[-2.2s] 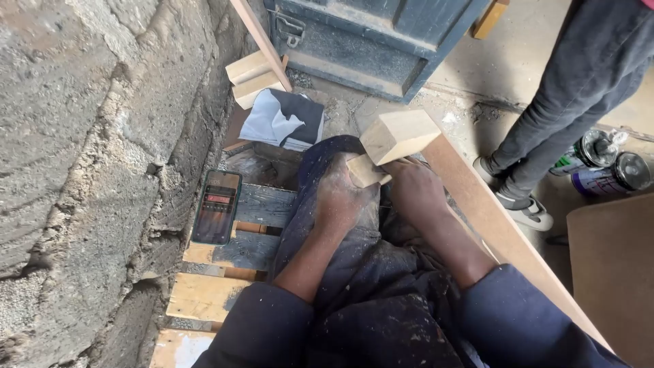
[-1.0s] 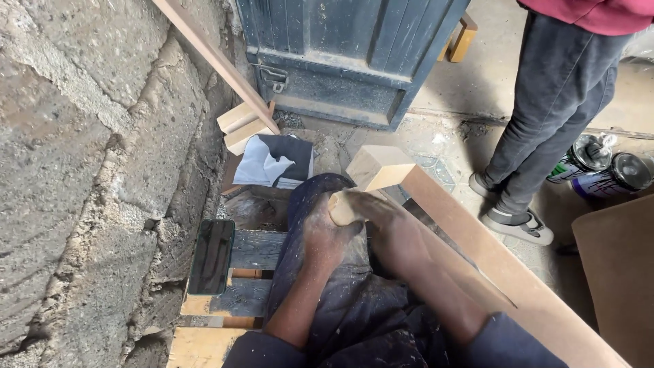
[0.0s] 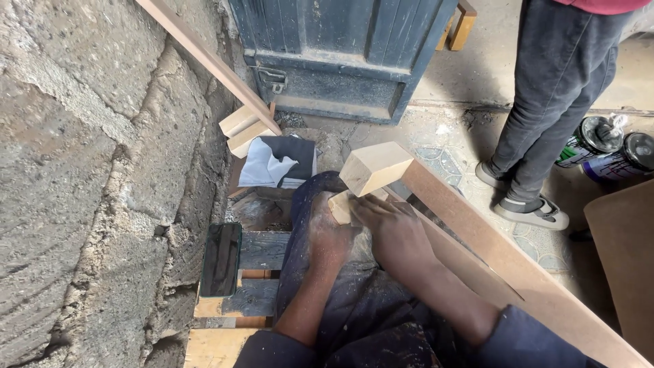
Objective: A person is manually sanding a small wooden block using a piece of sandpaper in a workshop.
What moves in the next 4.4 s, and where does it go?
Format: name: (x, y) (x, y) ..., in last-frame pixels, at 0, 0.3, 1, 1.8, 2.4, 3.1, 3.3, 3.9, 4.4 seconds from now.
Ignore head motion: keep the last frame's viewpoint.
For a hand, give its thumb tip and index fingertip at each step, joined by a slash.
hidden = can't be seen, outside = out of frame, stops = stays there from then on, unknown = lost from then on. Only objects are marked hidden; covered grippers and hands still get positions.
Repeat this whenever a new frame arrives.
folded dark sandpaper sheet: (362, 213) (350, 214) (366, 212) (365, 212) (365, 212) (371, 206) (373, 204) (374, 209) hidden
right hand: (375, 220)/(353, 214) (364, 226)/(336, 214) (381, 218)/(356, 215) (381, 207)/(367, 194) (381, 220)/(354, 211) (382, 219)/(361, 204) (378, 220)/(360, 199) (385, 220)/(366, 197) (380, 211)/(364, 194)

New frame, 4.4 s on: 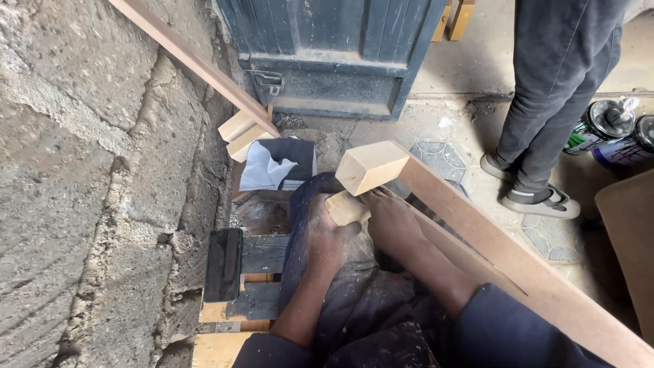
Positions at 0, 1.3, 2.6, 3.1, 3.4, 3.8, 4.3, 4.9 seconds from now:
folded dark sandpaper sheet: hidden (373, 216) (396, 217) (392, 226) (385, 212) (386, 217) (386, 223) (384, 231)
left hand: (357, 224)/(337, 199) (358, 214)/(339, 189) (349, 187)/(351, 201) (345, 221)/(371, 210) (332, 156)/(326, 153) (369, 121)/(359, 139) (353, 145)/(356, 155) (368, 223)/(342, 190)
right hand: (375, 211)/(358, 194) (371, 235)/(367, 196) (398, 217)/(382, 205) (391, 226)/(381, 192) (383, 232)/(375, 194) (380, 243)/(381, 194) (377, 246)/(379, 191) (374, 255)/(375, 200)

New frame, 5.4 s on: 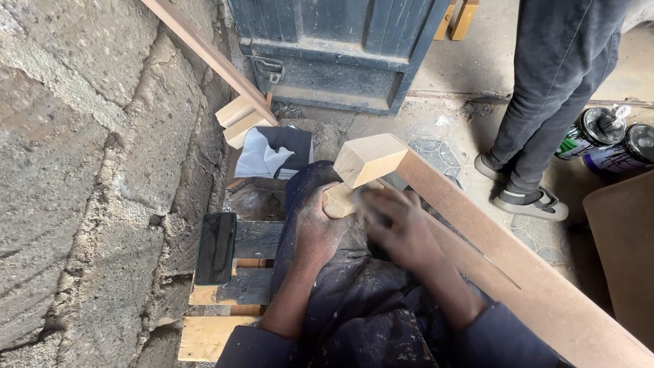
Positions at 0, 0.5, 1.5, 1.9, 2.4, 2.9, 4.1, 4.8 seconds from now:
forked wooden piece with two end blocks: (468, 221) (463, 217) (460, 221) (460, 220) (462, 219) (462, 219) (458, 216) (453, 219)
folded dark sandpaper sheet: (370, 211) (344, 225) (359, 202) (332, 215) (337, 207) (354, 213) (340, 206) (334, 205)
left hand: (355, 217)/(339, 183) (349, 212)/(337, 186) (353, 219)/(339, 188) (348, 217)/(337, 189) (350, 223)/(320, 181) (347, 221)/(333, 188) (345, 206)/(331, 193) (340, 204)/(334, 200)
right hand: (361, 224)/(357, 193) (348, 254)/(338, 212) (367, 212)/(352, 195) (360, 231)/(329, 207) (359, 219)/(331, 202) (366, 245)/(357, 194) (368, 233)/(333, 197) (354, 222)/(324, 192)

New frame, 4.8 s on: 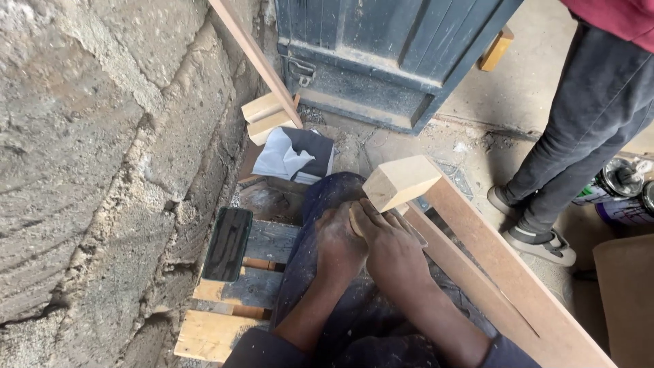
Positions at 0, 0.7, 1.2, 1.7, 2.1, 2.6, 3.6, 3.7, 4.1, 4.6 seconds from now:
forked wooden piece with two end blocks: (486, 254) (488, 255) (490, 253) (487, 252) (489, 252) (491, 253) (493, 254) (492, 254) (492, 255) (507, 262)
folded dark sandpaper sheet: (364, 220) (384, 223) (387, 223) (393, 227) (397, 234) (394, 234) (389, 226) (400, 228) (438, 236) (438, 221)
left hand: (368, 220)/(363, 215) (377, 233)/(361, 209) (379, 231)/(361, 206) (373, 231)/(357, 207) (379, 233)/(357, 210) (379, 229)/(363, 205) (382, 235)/(363, 208) (384, 233)/(359, 207) (393, 235)/(379, 194) (411, 216)/(411, 198)
right hand: (383, 240)/(356, 205) (415, 255)/(367, 211) (394, 247)/(371, 202) (394, 241)/(374, 211) (385, 265)/(387, 209) (391, 250)/(383, 216) (414, 259)/(368, 212) (405, 233)/(382, 201) (439, 248)/(429, 225) (435, 229)/(420, 217)

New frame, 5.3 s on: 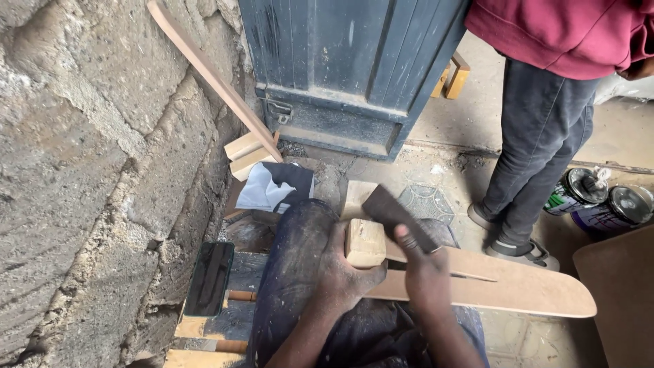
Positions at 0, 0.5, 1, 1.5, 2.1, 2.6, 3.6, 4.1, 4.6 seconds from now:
forked wooden piece with two end blocks: (450, 268) (408, 234) (412, 226) (399, 206) (404, 206) (406, 208) (404, 200) (409, 205) (412, 206)
folded dark sandpaper sheet: (399, 219) (438, 227) (497, 234) (443, 266) (410, 300) (406, 281) (400, 278) (415, 282) (442, 275)
left hand: (383, 265)/(362, 231) (383, 255)/(349, 222) (354, 230)/(371, 243) (354, 237)/(368, 236) (348, 222)/(368, 236) (353, 229)/(365, 241) (355, 243)/(374, 249) (358, 245)/(376, 250) (357, 235)/(373, 242)
right hand: (397, 227)/(389, 235) (458, 225)/(455, 219) (521, 244)/(511, 221) (499, 254)/(404, 238) (422, 290)/(404, 260) (387, 251)/(395, 234) (376, 261)/(404, 239) (390, 271)/(415, 247) (421, 239)/(409, 233)

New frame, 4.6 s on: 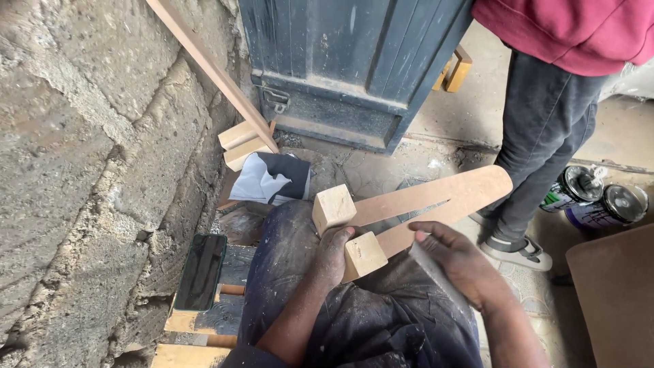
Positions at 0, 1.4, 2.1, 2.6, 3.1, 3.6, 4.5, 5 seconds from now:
forked wooden piece with two end blocks: (409, 201) (397, 200) (394, 199) (395, 200) (394, 199) (393, 195) (396, 199) (395, 201)
folded dark sandpaper sheet: (437, 274) (389, 266) (386, 267) (385, 267) (372, 245) (382, 273) (371, 249) (393, 257)
right hand: (418, 236)/(405, 229) (361, 247)/(395, 222) (359, 247)/(402, 238) (359, 246)/(403, 239) (349, 228)/(393, 223) (357, 254)/(397, 245) (342, 240)/(388, 236) (373, 236)/(414, 237)

